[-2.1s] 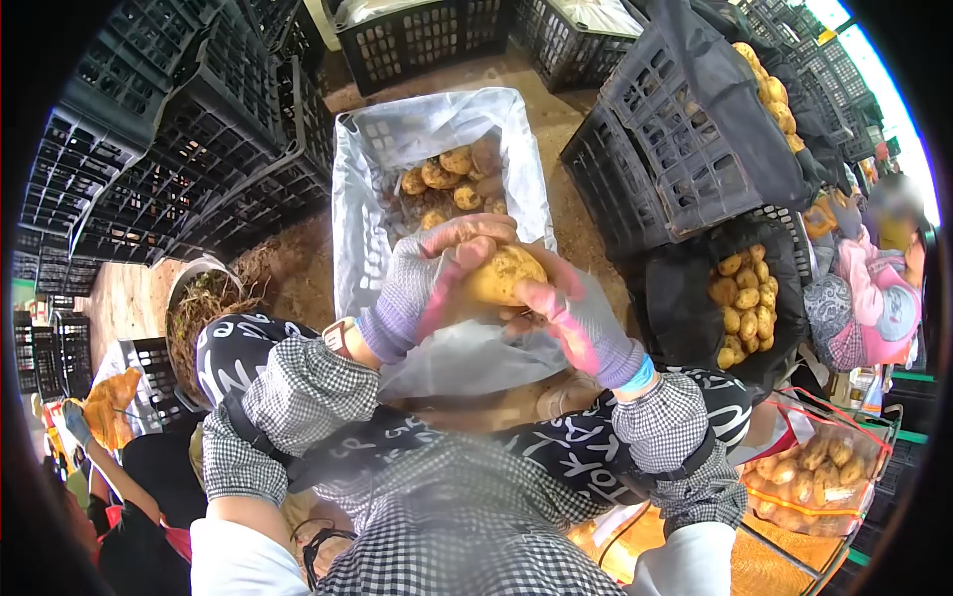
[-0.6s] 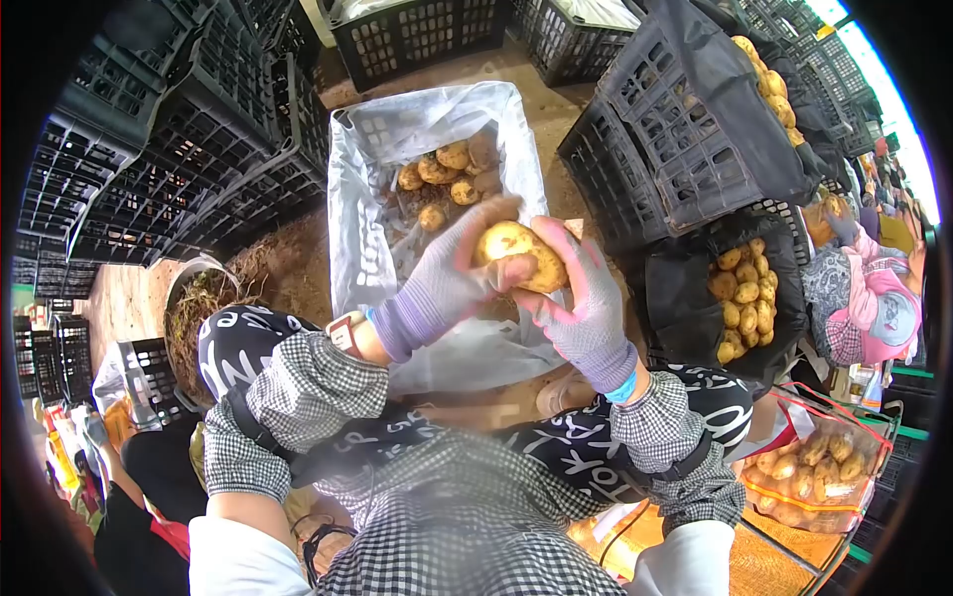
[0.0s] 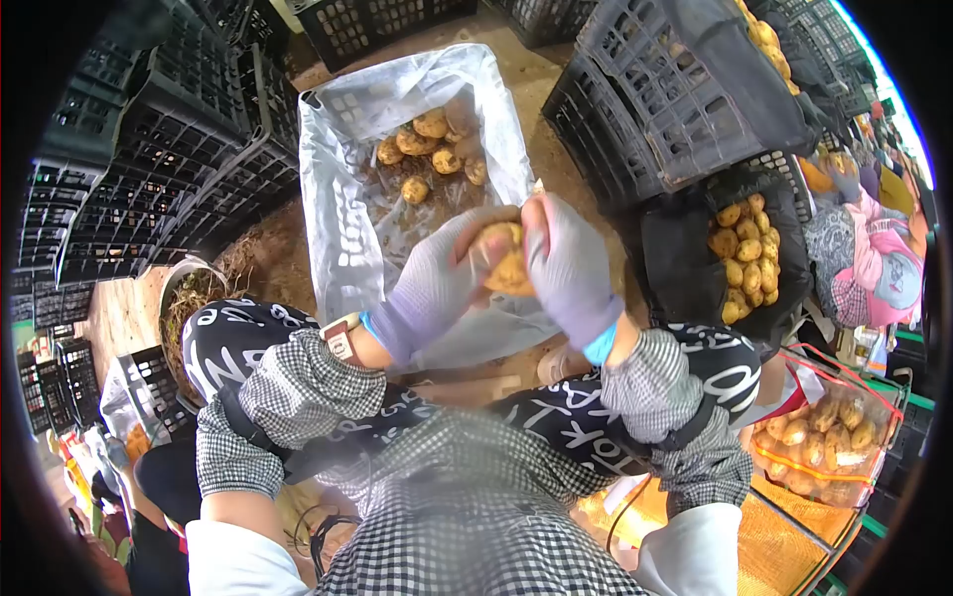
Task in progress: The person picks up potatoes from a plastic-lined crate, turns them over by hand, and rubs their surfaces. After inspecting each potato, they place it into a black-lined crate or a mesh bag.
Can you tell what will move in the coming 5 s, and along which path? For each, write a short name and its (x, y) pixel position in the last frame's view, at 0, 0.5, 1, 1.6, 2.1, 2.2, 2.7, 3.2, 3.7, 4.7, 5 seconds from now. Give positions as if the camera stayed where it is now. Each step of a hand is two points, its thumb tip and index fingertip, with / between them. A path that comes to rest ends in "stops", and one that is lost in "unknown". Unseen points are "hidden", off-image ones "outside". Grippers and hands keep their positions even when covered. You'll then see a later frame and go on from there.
yellow oval potato: (505, 258) (488, 270) (781, 248) hidden hidden hidden hidden hidden hidden hidden hidden
small round potato: (415, 189) (415, 189) (415, 189) (497, 192) (516, 236) (496, 255) (487, 237) (491, 234) (494, 246) (467, 243) (483, 224)
small scraper with green cord: (536, 191) (656, 220) (728, 246) (602, 191) (575, 195) (569, 196) (537, 201) (546, 204) (539, 208) (520, 205) (514, 204)
left hand: (510, 231)/(514, 223) (472, 226)/(478, 227) (414, 216)/(410, 188) (520, 223)/(499, 170) (481, 234)/(475, 176) (506, 294)/(494, 183) (461, 210)/(484, 214) (507, 247)/(497, 201) (513, 289)/(505, 208) (476, 282)/(477, 218) (466, 230)/(485, 205)
right hand: (526, 211)/(530, 207) (474, 301)/(500, 227) (766, 258)/(753, 232) (559, 243)/(582, 186) (549, 257)/(494, 222) (557, 260)/(480, 242) (481, 276)/(487, 208) (540, 220)/(513, 202) (538, 236)/(534, 198) (502, 267)/(474, 218) (522, 236)/(515, 191)

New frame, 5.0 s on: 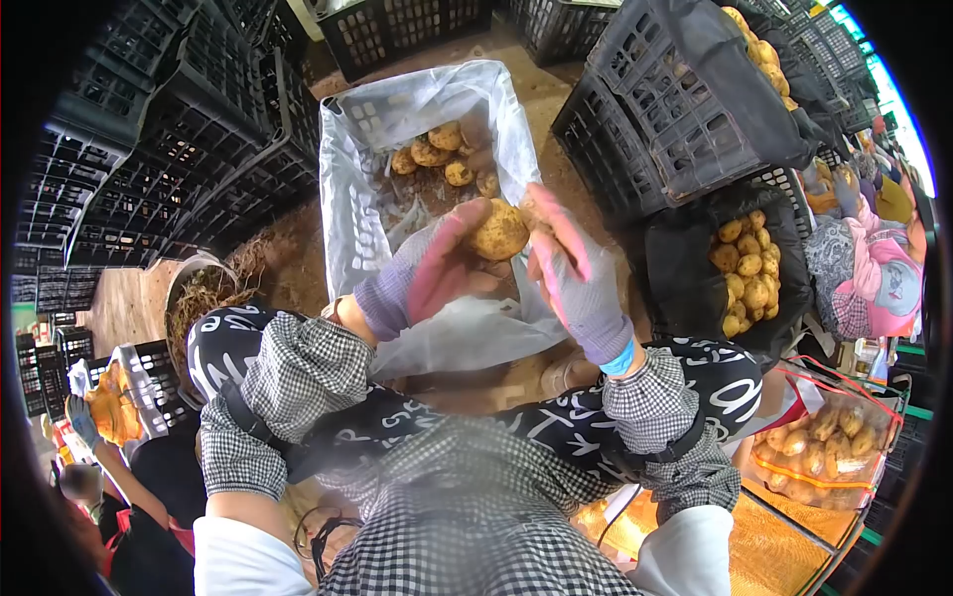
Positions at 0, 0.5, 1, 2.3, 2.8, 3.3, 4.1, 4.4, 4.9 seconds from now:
small round potato: (497, 231) (485, 237) (474, 236) (775, 123) (801, 118) stops
round mottled potato: (459, 173) (459, 173) (459, 173) (459, 173) (460, 166) (556, 143) (502, 234) (474, 216) (480, 199)
small scraper with green cord: (530, 209) hidden hidden (734, 118) (674, 187) (608, 161) (546, 182) (531, 185) (541, 169)
left hand: (485, 231)/(502, 210) (469, 218)/(510, 228) (452, 208)/(485, 217) (437, 225)/(426, 227) (463, 168)/(465, 165) (492, 155)/(524, 127) (484, 208)/(496, 192) (455, 195)/(479, 175) (500, 266)/(484, 166)
right hand: (537, 238)/(532, 197) (513, 259)/(513, 217) (512, 265)/(493, 213) (760, 156)/(740, 133) (680, 160)/(666, 148) (545, 212)/(589, 151) (530, 230)/(527, 191) (500, 252)/(507, 188) (521, 238)/(510, 177)

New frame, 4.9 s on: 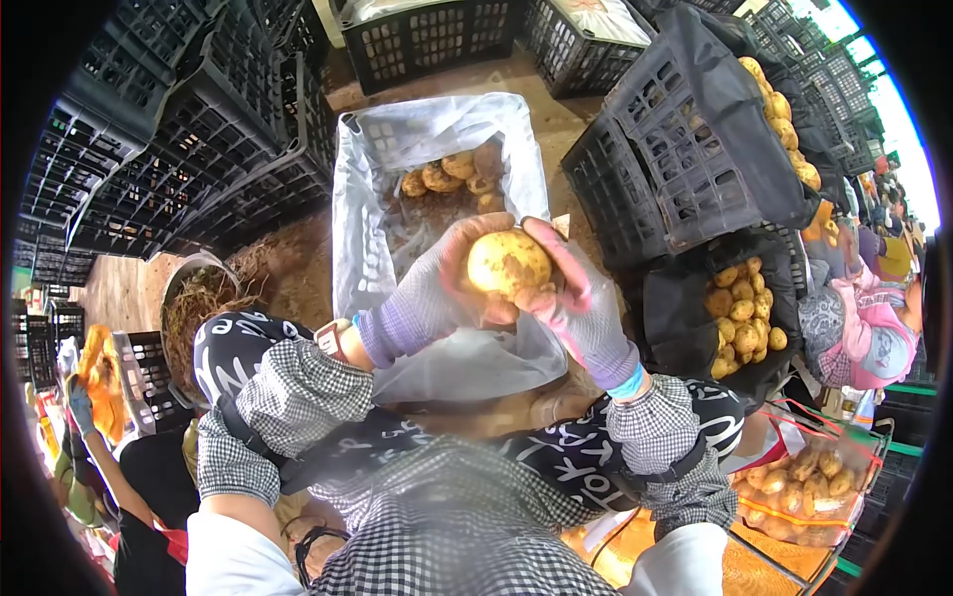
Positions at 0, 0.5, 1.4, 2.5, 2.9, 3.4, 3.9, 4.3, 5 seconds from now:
small yellow potato: (414, 183) (414, 183) (414, 183) (434, 199) (443, 205) (542, 267) (515, 274) (506, 279) (506, 261)
small scraper with green cord: (560, 228) (557, 231) (553, 237) (743, 163) (670, 220) (635, 221) (596, 223) (547, 243) (551, 233)
left hand: (515, 320)/(505, 216) (517, 311)/(501, 220) (526, 305)/(489, 202) (422, 192)/(411, 181) (448, 214)/(437, 194) (529, 304)/(543, 219) (472, 252)/(529, 270) (527, 288)/(514, 245) (522, 295)/(522, 220)
right hand: (535, 292)/(530, 232) (518, 294)/(506, 251) (517, 305)/(525, 225) (744, 190)/(736, 162) (681, 191)/(686, 165) (552, 314)/(552, 255) (558, 288)/(567, 232) (502, 322)/(523, 246) (548, 267)/(522, 241)

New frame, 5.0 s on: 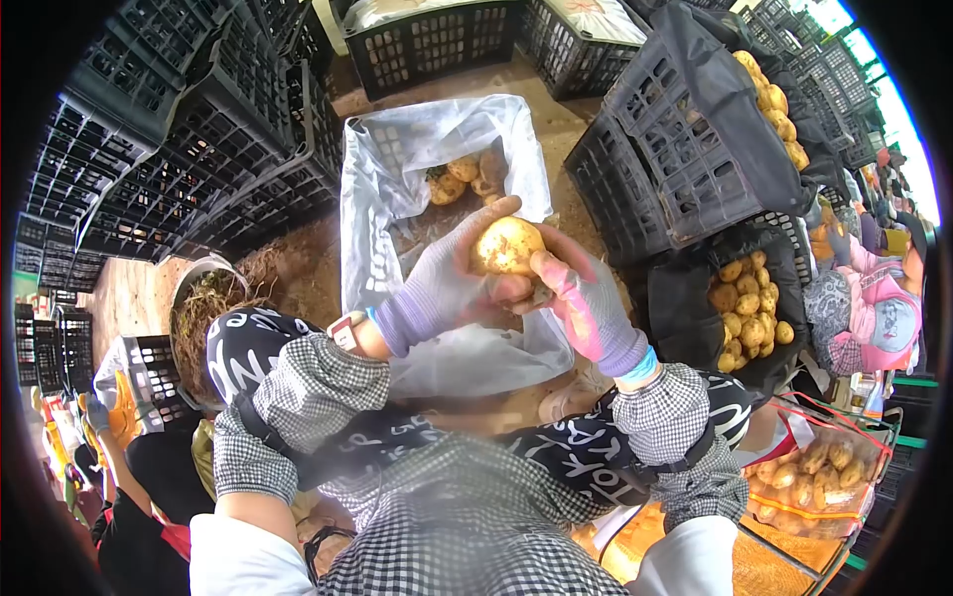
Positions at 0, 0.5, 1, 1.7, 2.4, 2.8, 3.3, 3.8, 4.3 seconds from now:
small yellow potato: (508, 249) (517, 251) (507, 275) hidden hidden hidden hidden hidden hidden
round yellow potato: hidden hidden hidden hidden (505, 251) (510, 246) (532, 246) (913, 407) hidden
large oblong potato: (445, 188) (445, 188) (445, 188) (445, 188) (445, 188) (445, 188) (445, 188) (455, 204) (468, 225)
small scraper with green cord: (551, 222) (550, 219) (538, 237) (726, 164) (556, 211) (556, 210) (567, 219) hidden hidden
left hand: (524, 280)/(523, 211) (511, 288)/(509, 211) (495, 239)/(521, 230) (499, 228)/(474, 203) (510, 207)/(500, 211) (508, 317)/(517, 211) (510, 287)/(505, 197) (454, 189)/(444, 179) (458, 233)/(473, 203)
right hand: (548, 254)/(524, 232) (540, 265)/(521, 226) (515, 297)/(524, 230) (721, 190)/(709, 167) (504, 319)/(525, 214) (554, 274)/(538, 219) (540, 271)/(542, 232) unknown

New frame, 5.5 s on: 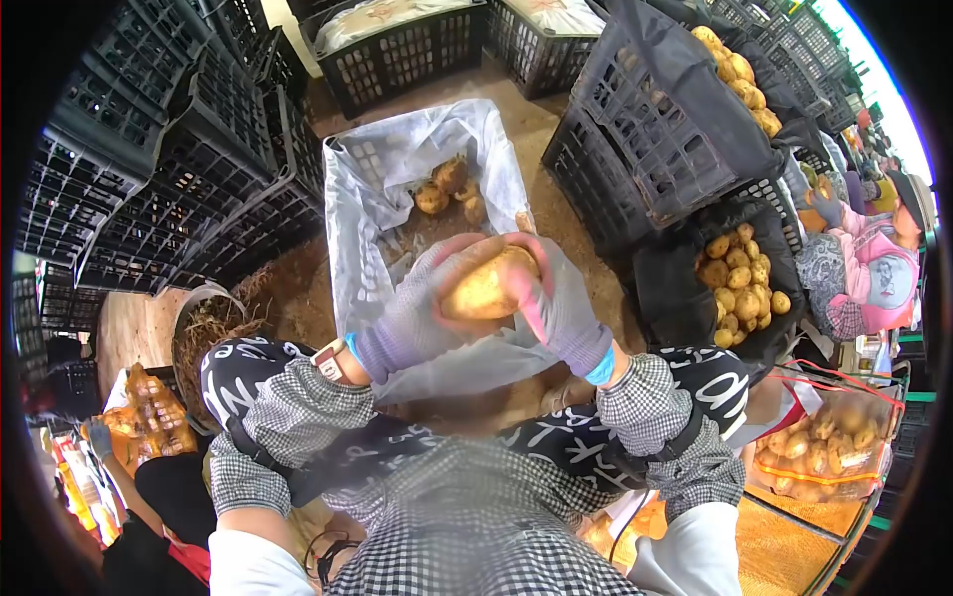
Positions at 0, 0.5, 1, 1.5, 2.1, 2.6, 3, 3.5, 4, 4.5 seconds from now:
large oblong potato: (490, 285) (489, 265) (482, 278) (494, 267) (712, 248) hidden hidden hidden hidden hidden
large round potato: (432, 198) (432, 198) (432, 198) (432, 198) (450, 199) (469, 200) (487, 202) (503, 270) (491, 277) (476, 260)
small scraper with green cord: (524, 223) (533, 214) (541, 205) (550, 196) hidden hidden hidden (551, 228) (525, 230) (553, 228)
left hand: (490, 330)/(495, 242) (453, 280)/(466, 206) (437, 277)/(469, 224) (491, 317)/(476, 226) (416, 234)/(408, 223) (448, 218)/(441, 207) (446, 164)/(501, 176) (483, 292)/(503, 245) (432, 255)/(492, 222) (485, 297)/(457, 207)
right hand: (522, 262)/(513, 248) (540, 252)/(495, 235) (535, 285)/(499, 228) (538, 241)/(531, 216) (750, 266)/(730, 243) unknown

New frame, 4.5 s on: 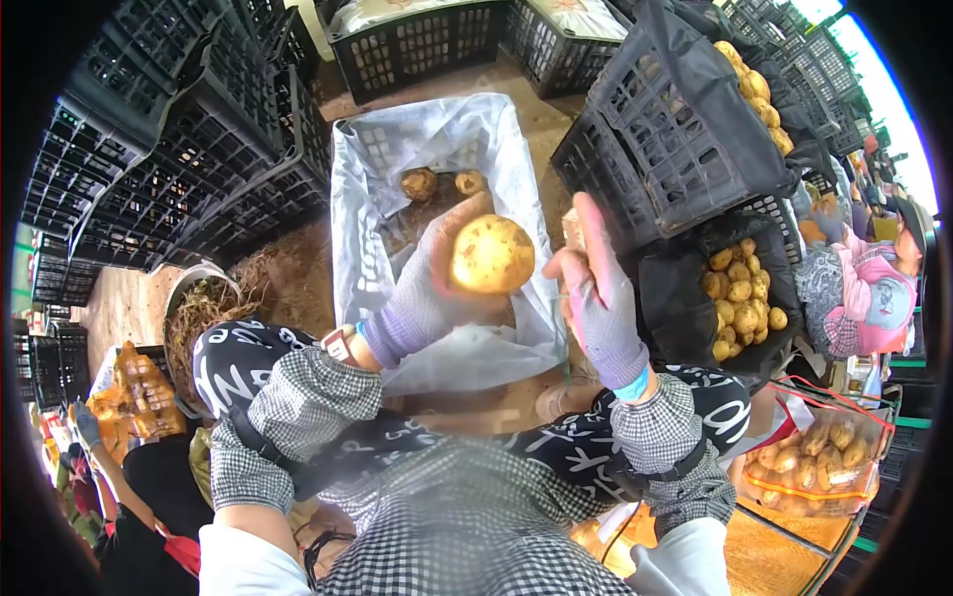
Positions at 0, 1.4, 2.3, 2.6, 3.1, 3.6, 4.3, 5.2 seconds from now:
large round potato: (490, 256) (503, 269) (568, 266) (765, 33) hidden hidden hidden hidden
dirt-streaked oval potato: (482, 200) (482, 200) (482, 200) (482, 200) (478, 181) (557, 240) (537, 273) (513, 274)
small scraper with green cord: (573, 229) (543, 215) hidden hidden (677, 175) (587, 200) (582, 225) (540, 234)
left hand: (499, 294)/(478, 200) (507, 326)/(491, 204) (533, 309)/(527, 246) (455, 224)/(445, 204) (483, 185)/(486, 166) (569, 252)/(557, 209) (534, 314)/(525, 224) (499, 245)/(518, 238)
right hand: (569, 262)/(568, 217) (514, 309)/(521, 219) (577, 265)/(553, 262) (779, 157)/(760, 128) (664, 201)/(655, 186) (531, 284)/(566, 207) (550, 284)/(556, 239) (543, 257)/(508, 246)

